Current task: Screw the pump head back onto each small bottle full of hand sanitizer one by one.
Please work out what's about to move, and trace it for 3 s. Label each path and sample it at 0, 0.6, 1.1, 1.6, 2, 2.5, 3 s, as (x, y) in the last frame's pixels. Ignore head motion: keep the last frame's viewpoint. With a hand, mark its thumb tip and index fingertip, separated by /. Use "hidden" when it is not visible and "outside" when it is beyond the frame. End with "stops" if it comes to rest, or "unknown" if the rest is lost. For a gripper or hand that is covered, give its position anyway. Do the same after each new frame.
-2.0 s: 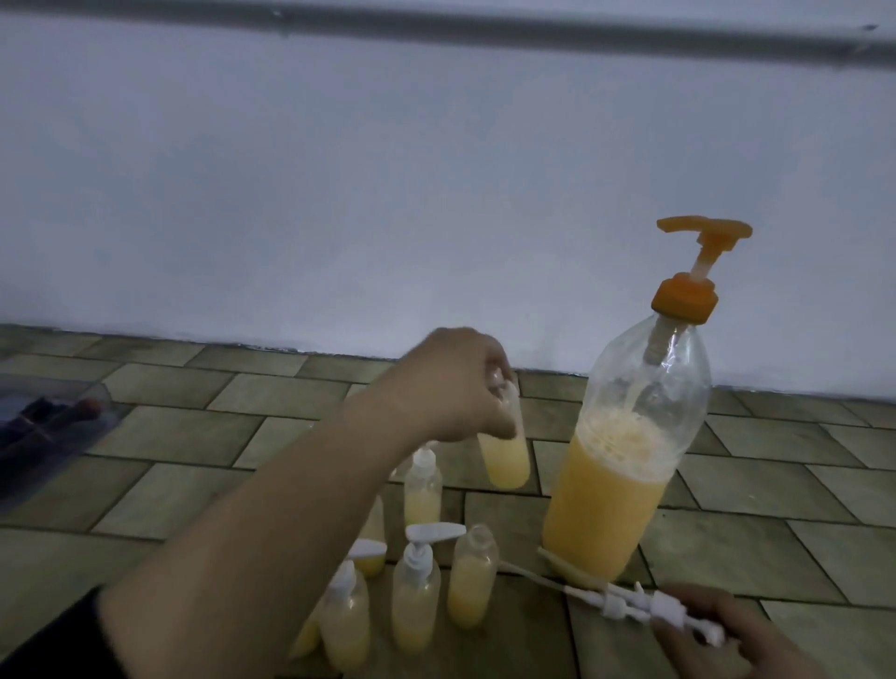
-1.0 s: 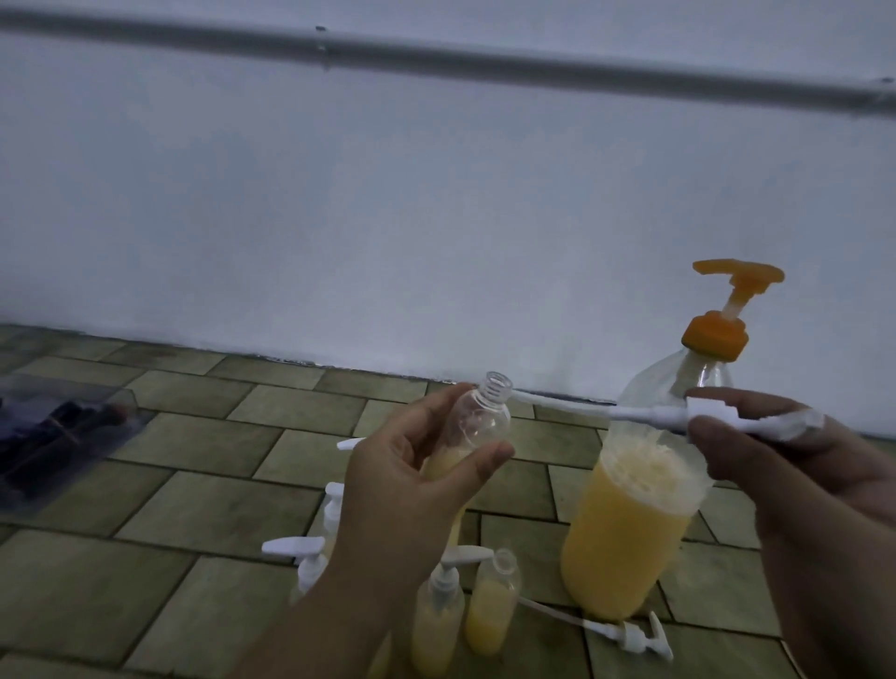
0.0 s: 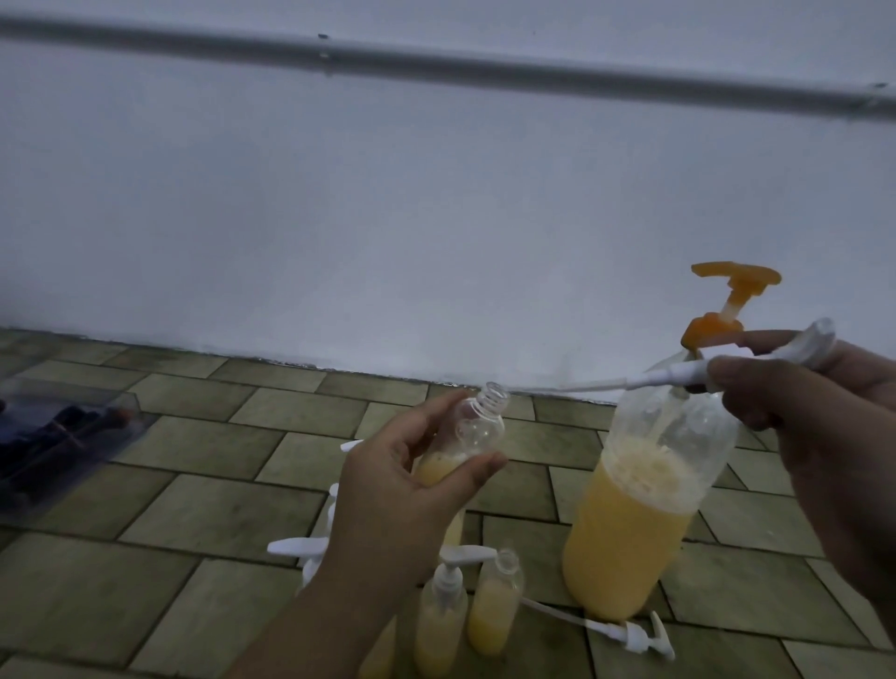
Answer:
small clear bottle of yellow sanitizer: (462, 448) (510, 457) (518, 451) (522, 456) (542, 464) (541, 457) (587, 428)
white pump head with tube: (721, 367) (570, 369) (540, 384) (545, 397) (575, 404) (571, 403) (638, 327)
left hand: (510, 472)/(482, 391) (581, 469)/(549, 389) (548, 465)/(549, 413) (543, 473)/(549, 427) (565, 482)/(572, 430) (567, 466)/(573, 430) (494, 398)/(498, 354)
right hand: (734, 378)/(681, 367) (529, 372)/(540, 395) (538, 412)/(521, 360) (529, 435)/(527, 399) (545, 437)/(562, 407) (549, 417)/(547, 388) (606, 346)/(618, 314)

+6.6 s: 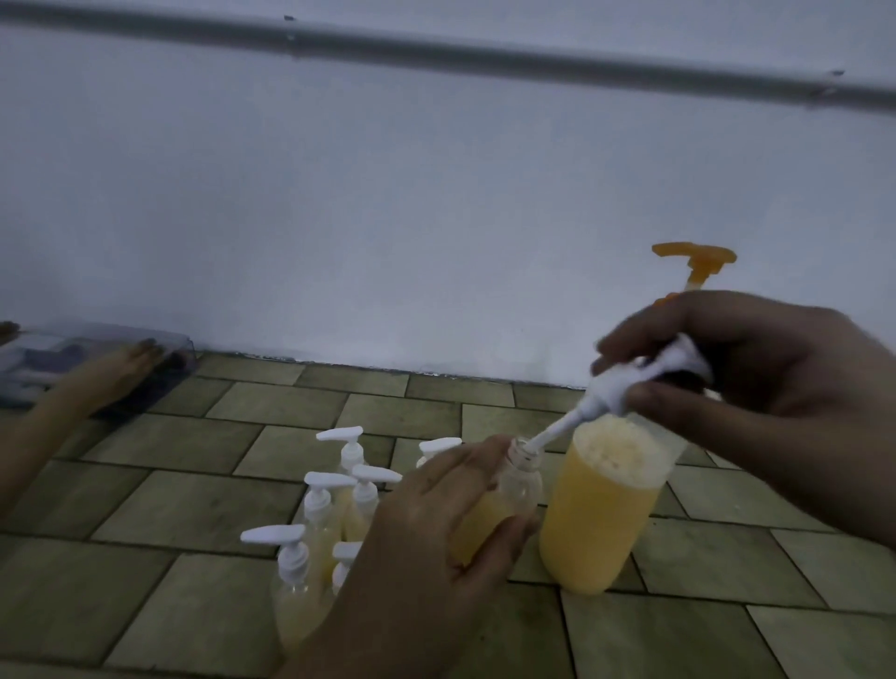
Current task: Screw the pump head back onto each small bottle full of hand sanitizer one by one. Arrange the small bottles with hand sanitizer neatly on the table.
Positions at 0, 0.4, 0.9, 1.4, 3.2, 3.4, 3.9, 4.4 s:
small clear bottle of yellow sanitizer: (497, 507) (483, 516) (487, 528) (491, 531) (516, 610) (504, 608) (511, 599) (511, 599)
white pump head with tube: (620, 386) (510, 428) (520, 425) (517, 430) (541, 563) (529, 551) stops
small pump bottle of yellow sanitizer: (422, 508) (422, 508) (422, 508) (422, 508) (422, 508) (422, 508) (422, 508) (407, 471)
left hand: (538, 507)/(522, 428) (536, 527)/(500, 450) (518, 518)/(513, 457) (523, 511)/(522, 453) (89, 454)/(104, 427) (206, 499)/(211, 475) (323, 499)/(347, 456) (360, 474)/(361, 472)
right hand: (632, 427)/(595, 383) (521, 448)/(486, 404) (494, 467)/(492, 432) (514, 462)/(493, 419) (516, 590)/(531, 506) (478, 584)/(534, 495) (430, 458)/(410, 391) (404, 438)/(395, 422)

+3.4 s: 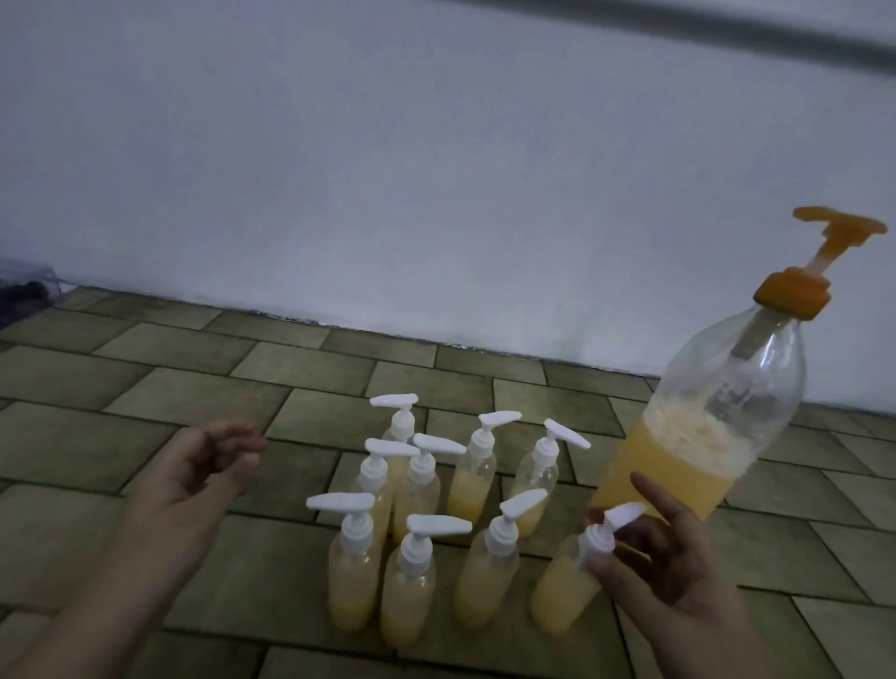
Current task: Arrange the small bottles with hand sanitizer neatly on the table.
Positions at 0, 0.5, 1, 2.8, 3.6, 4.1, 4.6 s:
small clear bottle of yellow sanitizer: (532, 494) (532, 494) (532, 494) (524, 479) (487, 421) (483, 409) (483, 409)
white pump head with tube: (550, 444) (550, 444) (550, 444) (539, 433) (504, 376) stops
small clear bottle of yellow sanitizer: (566, 588) (560, 569) stops
small pump bottle of yellow sanitizer: (399, 447) (399, 447) (399, 428) (398, 391) stops
small pump bottle of yellow sanitizer: (472, 483) (472, 483) (457, 439) (436, 410) stops
small pump bottle of yellow sanitizer: (371, 507) (371, 507) (371, 507) (354, 476) (350, 410) stops
left hand: (255, 460)/(264, 435) (370, 467)/(395, 424) (403, 443)/(404, 441) (356, 510)/(373, 477) (353, 437)/(340, 388) (307, 588)/(351, 502) (360, 581)/(384, 533)
right hand: (580, 567)/(610, 476) (504, 431)/(482, 358) (457, 408)/(445, 392) (519, 473)/(516, 453) (495, 397)/(509, 367) (457, 505)/(430, 434) (406, 512)/(378, 479)

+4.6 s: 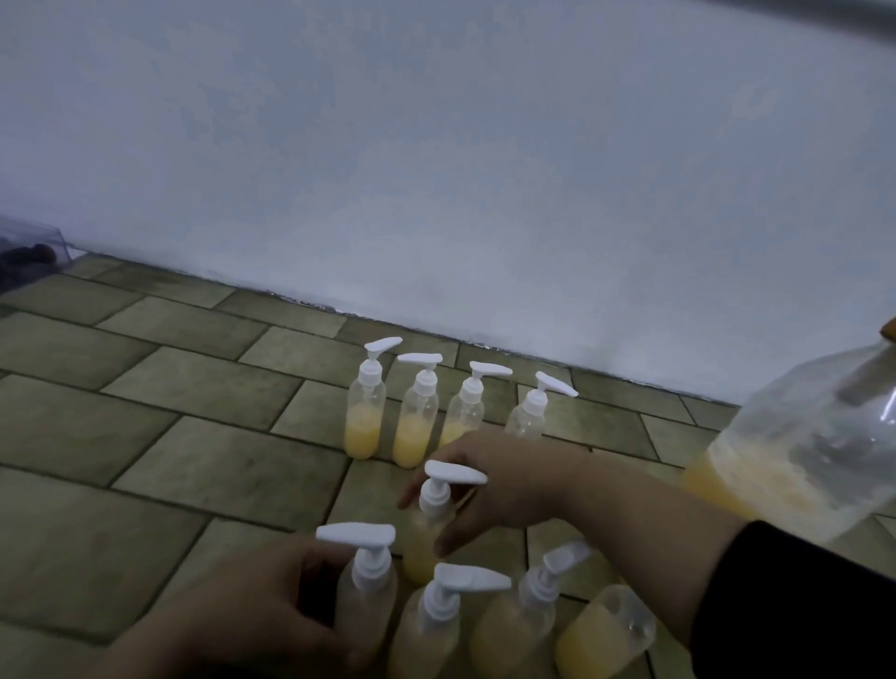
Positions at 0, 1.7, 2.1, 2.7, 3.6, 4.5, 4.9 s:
small pump bottle of yellow sanitizer: (427, 535) (416, 465) stops
small pump bottle of yellow sanitizer: (364, 613) (348, 459) stops
small pump bottle of yellow sanitizer: (424, 644) (424, 644) (424, 644) (432, 637) (471, 479) (473, 490) (473, 490)
small pump bottle of yellow sanitizer: (514, 630) (514, 630) (514, 630) (511, 630) (519, 493) stops
left hand: (369, 624)/(403, 579) (318, 488)/(321, 463) unknown
right hand: (426, 546)/(395, 501) (507, 427)/(493, 366) (605, 627)/(536, 492) (509, 613)/(483, 557) (521, 463)/(525, 439) (870, 517)/(827, 460) outside/(830, 669)

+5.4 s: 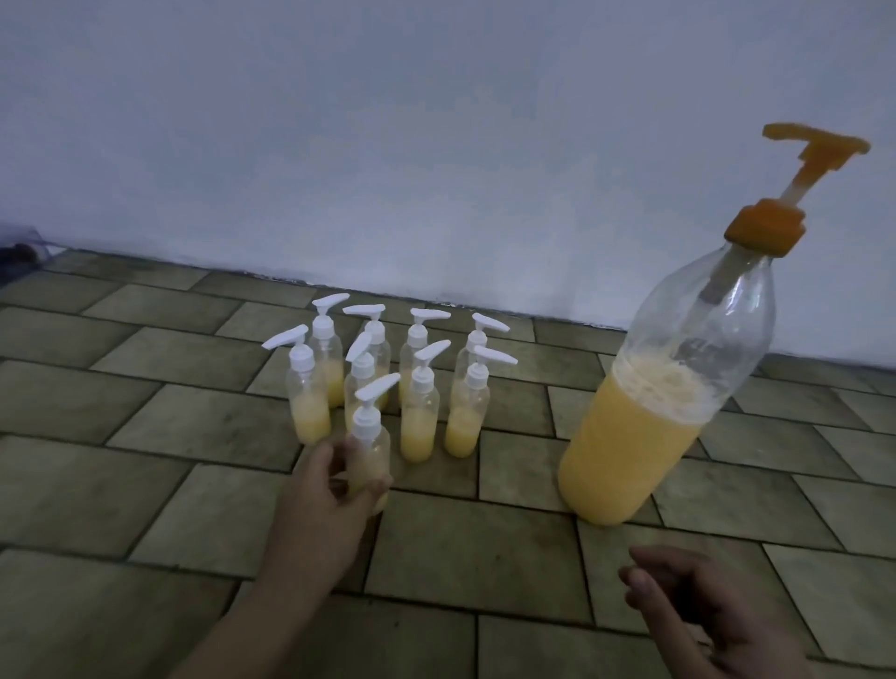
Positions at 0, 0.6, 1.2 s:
left hand: (389, 472)/(366, 438) (587, 460)/(533, 353) (696, 418)/(634, 324)
right hand: (617, 564)/(630, 558) (637, 521)/(737, 455) (575, 489)/(631, 427)

